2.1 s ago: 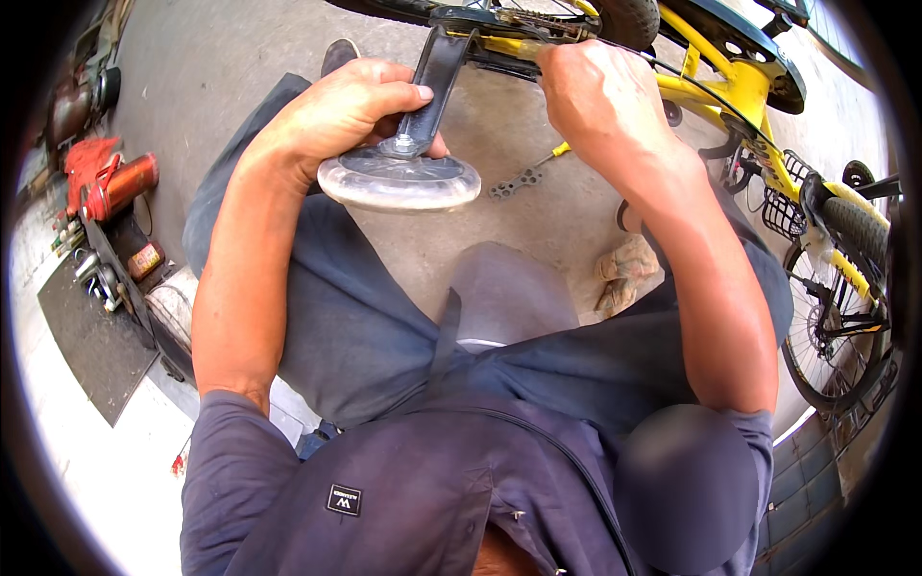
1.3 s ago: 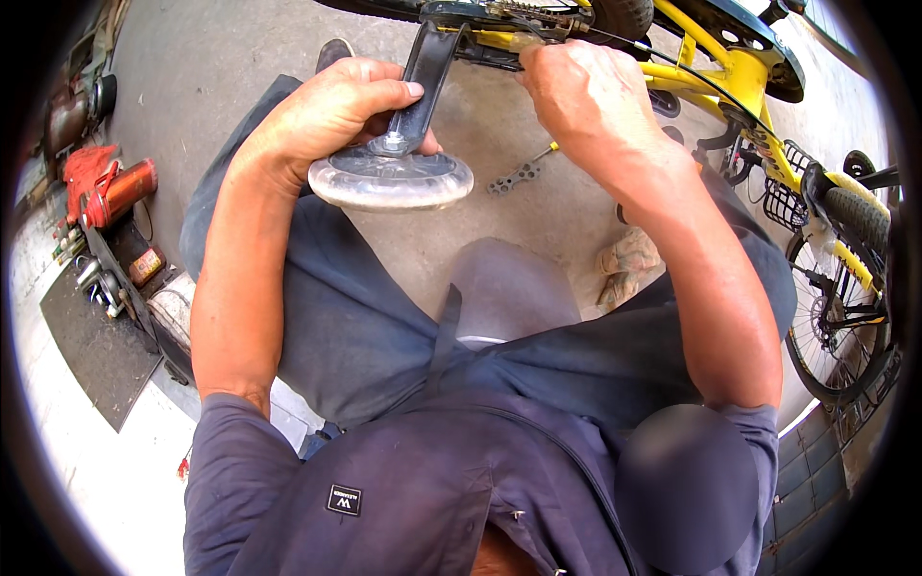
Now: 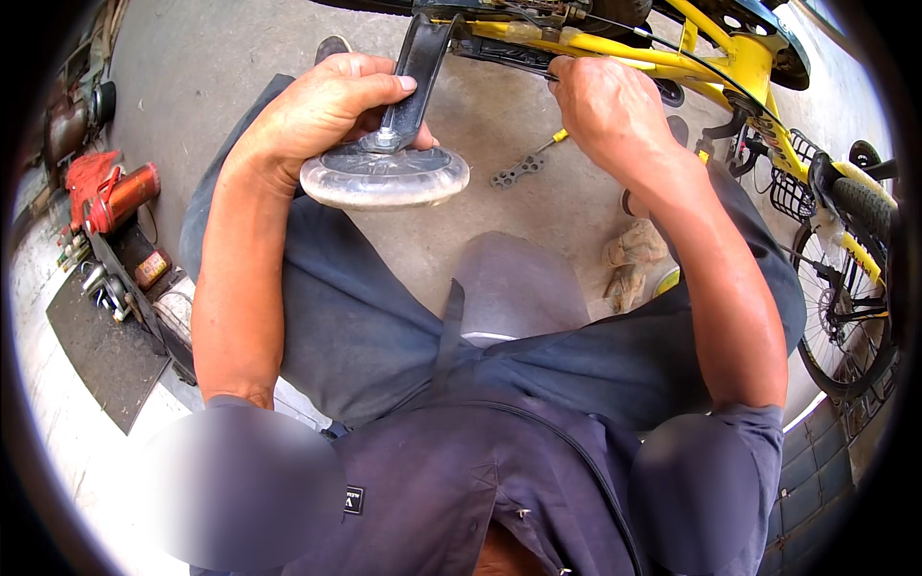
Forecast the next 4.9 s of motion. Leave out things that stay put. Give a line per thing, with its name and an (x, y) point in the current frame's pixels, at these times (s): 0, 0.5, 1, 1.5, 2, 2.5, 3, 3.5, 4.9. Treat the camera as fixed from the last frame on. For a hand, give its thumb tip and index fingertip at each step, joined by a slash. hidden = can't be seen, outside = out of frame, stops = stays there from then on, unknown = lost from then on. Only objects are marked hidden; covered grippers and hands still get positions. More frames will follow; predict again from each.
black metal wrench: (524, 68) (519, 62) (512, 55) (510, 54) (510, 58) (499, 63) (519, 84) (510, 61) (505, 56)
right hand: (574, 89)/(570, 92) (560, 80)/(561, 71) (552, 65)/(551, 63) (550, 63)/(549, 60) (544, 77)/(546, 78) (520, 81)/(524, 82) (544, 99)/(564, 101) (537, 76)/(551, 72) (548, 81)/(548, 82)

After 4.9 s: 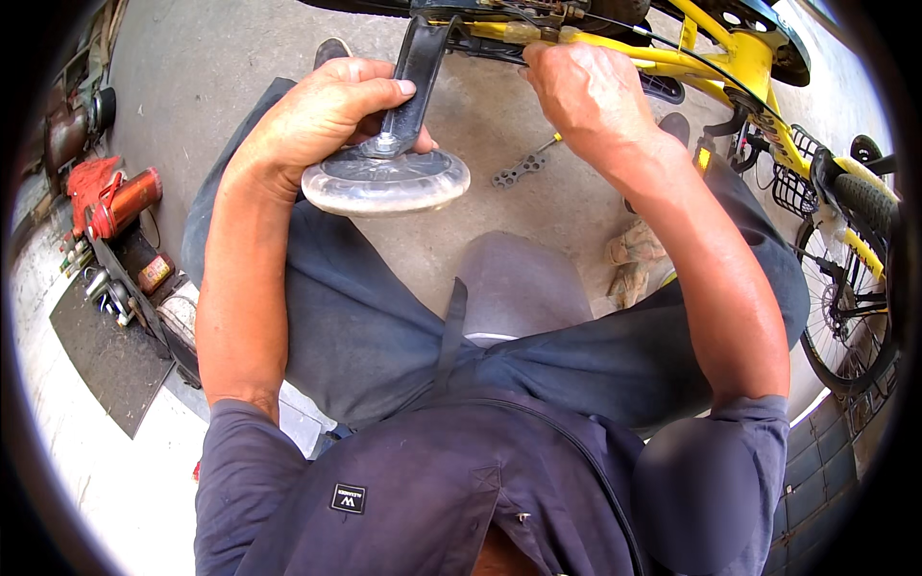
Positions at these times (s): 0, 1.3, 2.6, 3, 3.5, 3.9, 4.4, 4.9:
black metal wrench: (504, 56) (521, 86) (506, 59) (500, 56) (496, 53) (504, 56) (512, 54) (526, 63)
training wheel with black bracket: (389, 160) (386, 159) (387, 162) (386, 163) (385, 163) (393, 161) (404, 159) (421, 160)
left hand: (413, 89)/(418, 105) (410, 89)/(416, 105) (412, 91)/(418, 107) (411, 90)/(417, 106) (411, 90)/(416, 106) (418, 91)/(420, 109) (421, 90)/(425, 112) (432, 92)/(437, 117)
right hand: (548, 80)/(547, 81) (552, 105)/(575, 106) (559, 85)/(560, 89) (548, 79)/(550, 81) (544, 74)/(542, 74) (553, 86)/(554, 88) (557, 80)/(559, 83) (547, 81)/(560, 83)

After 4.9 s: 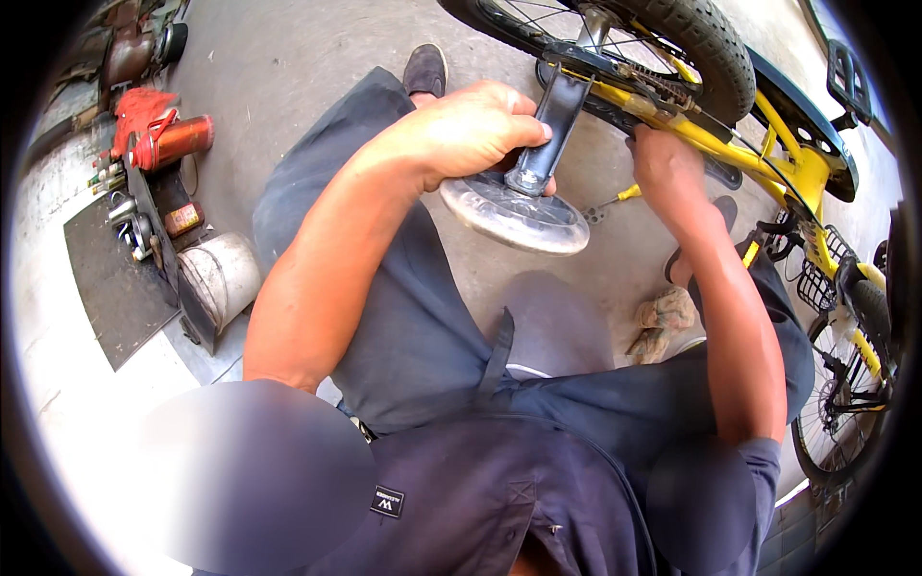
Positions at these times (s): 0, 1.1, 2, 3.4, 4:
black metal wrench: (617, 122) (693, 148) (685, 150) (623, 127) (614, 116)
training wheel with black bracket: (523, 193) (473, 121) (474, 128) (497, 184) (495, 185)
left hand: (551, 133)/(546, 157) (513, 82)/(512, 95) (514, 89)/(510, 105) (543, 118)/(519, 136) (542, 119)/(519, 134)
right hand: (632, 144)/(641, 149) (727, 190)/(723, 191) (723, 190)/(721, 192) (661, 155)/(665, 157) (652, 144)/(652, 145)

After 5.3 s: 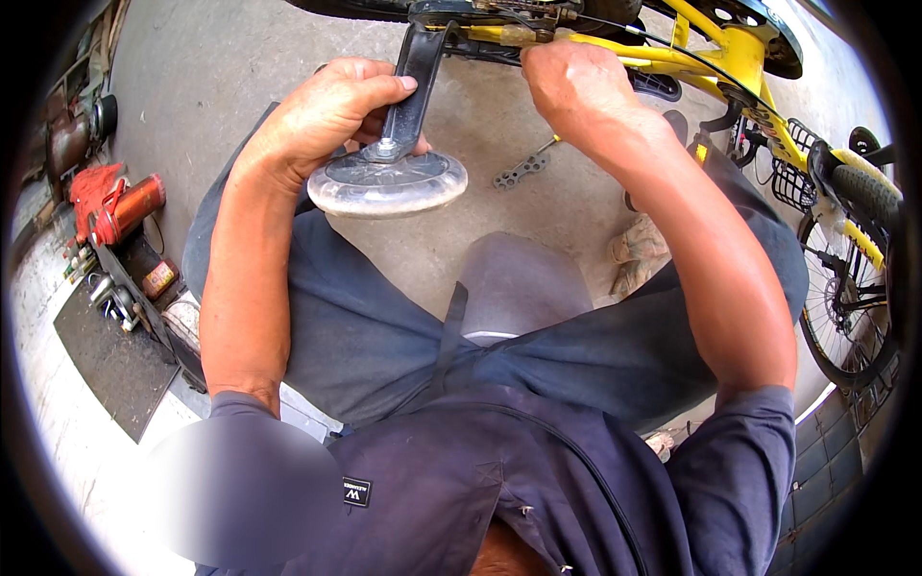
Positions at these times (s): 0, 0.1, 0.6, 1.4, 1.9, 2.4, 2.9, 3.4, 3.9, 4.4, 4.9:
black metal wrench: (501, 56) (509, 59) (522, 78) (510, 60) (509, 59) (518, 58) (513, 54) (516, 61) (512, 60) stops
training wheel with black bracket: (390, 161) (394, 159) (393, 160) (386, 162) (389, 162) (407, 162) (432, 161) (417, 164) (397, 165) stops
left hand: (414, 78)/(412, 107) (416, 76)/(418, 105) (418, 82)/(404, 104) (417, 82)/(407, 102) (417, 84)/(405, 105) (432, 85)/(419, 109) (433, 89)/(437, 117) (431, 89)/(425, 117) (425, 82)/(411, 111) stops
right hand: (551, 82)/(547, 81) (546, 85)/(547, 87) (559, 98)/(568, 99) (559, 85)/(561, 87) (550, 78)/(553, 80) (551, 75)/(552, 66) (551, 76)/(551, 61) (553, 84)/(556, 80) (555, 87)/(552, 89) (558, 84)/(550, 82) (548, 87)/(543, 86)

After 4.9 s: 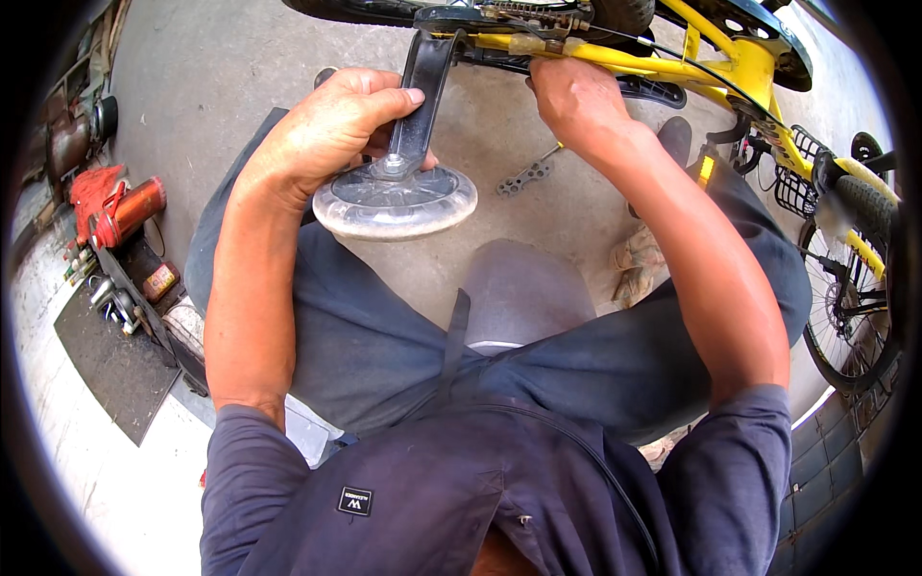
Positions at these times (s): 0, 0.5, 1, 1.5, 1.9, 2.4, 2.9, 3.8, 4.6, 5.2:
black metal wrench: (509, 65) (512, 83) (523, 90) (519, 73) (508, 68) (508, 65) (510, 67) (516, 80) (509, 67) (482, 59)
right hand: (550, 95)/(545, 93) (546, 106)/(548, 110) (573, 123)/(578, 125) (550, 93)/(564, 91) (537, 86)/(550, 84) (540, 86)/(550, 85) (538, 88)/(548, 90) (553, 97)/(562, 90) (544, 85)/(552, 78) (524, 83)/(521, 81)

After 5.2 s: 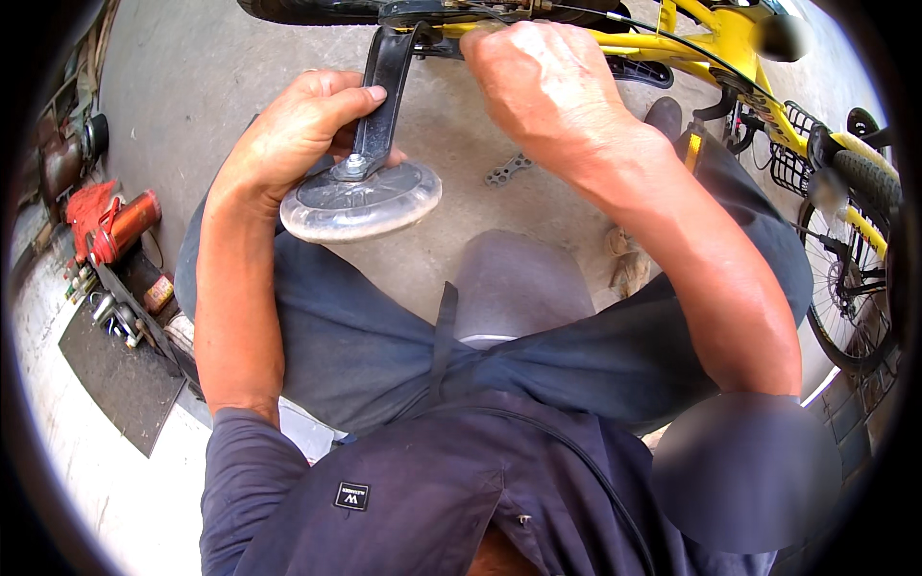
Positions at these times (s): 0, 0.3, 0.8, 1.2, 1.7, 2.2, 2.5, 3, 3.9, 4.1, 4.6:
black metal wrench: (448, 50) (449, 50) (465, 51) (476, 55) (483, 59) (493, 73) (483, 62) (473, 56) (442, 50) (439, 49) (461, 51)
right hand: (493, 71)/(491, 69) (495, 73)/(492, 72) (512, 74)/(507, 71) (527, 80)/(524, 80) (523, 81)/(521, 80) (542, 92)/(544, 95) (520, 79)/(531, 73) (523, 76)/(525, 78) (483, 71)/(484, 70) (480, 70)/(481, 71) (514, 77)/(511, 76)

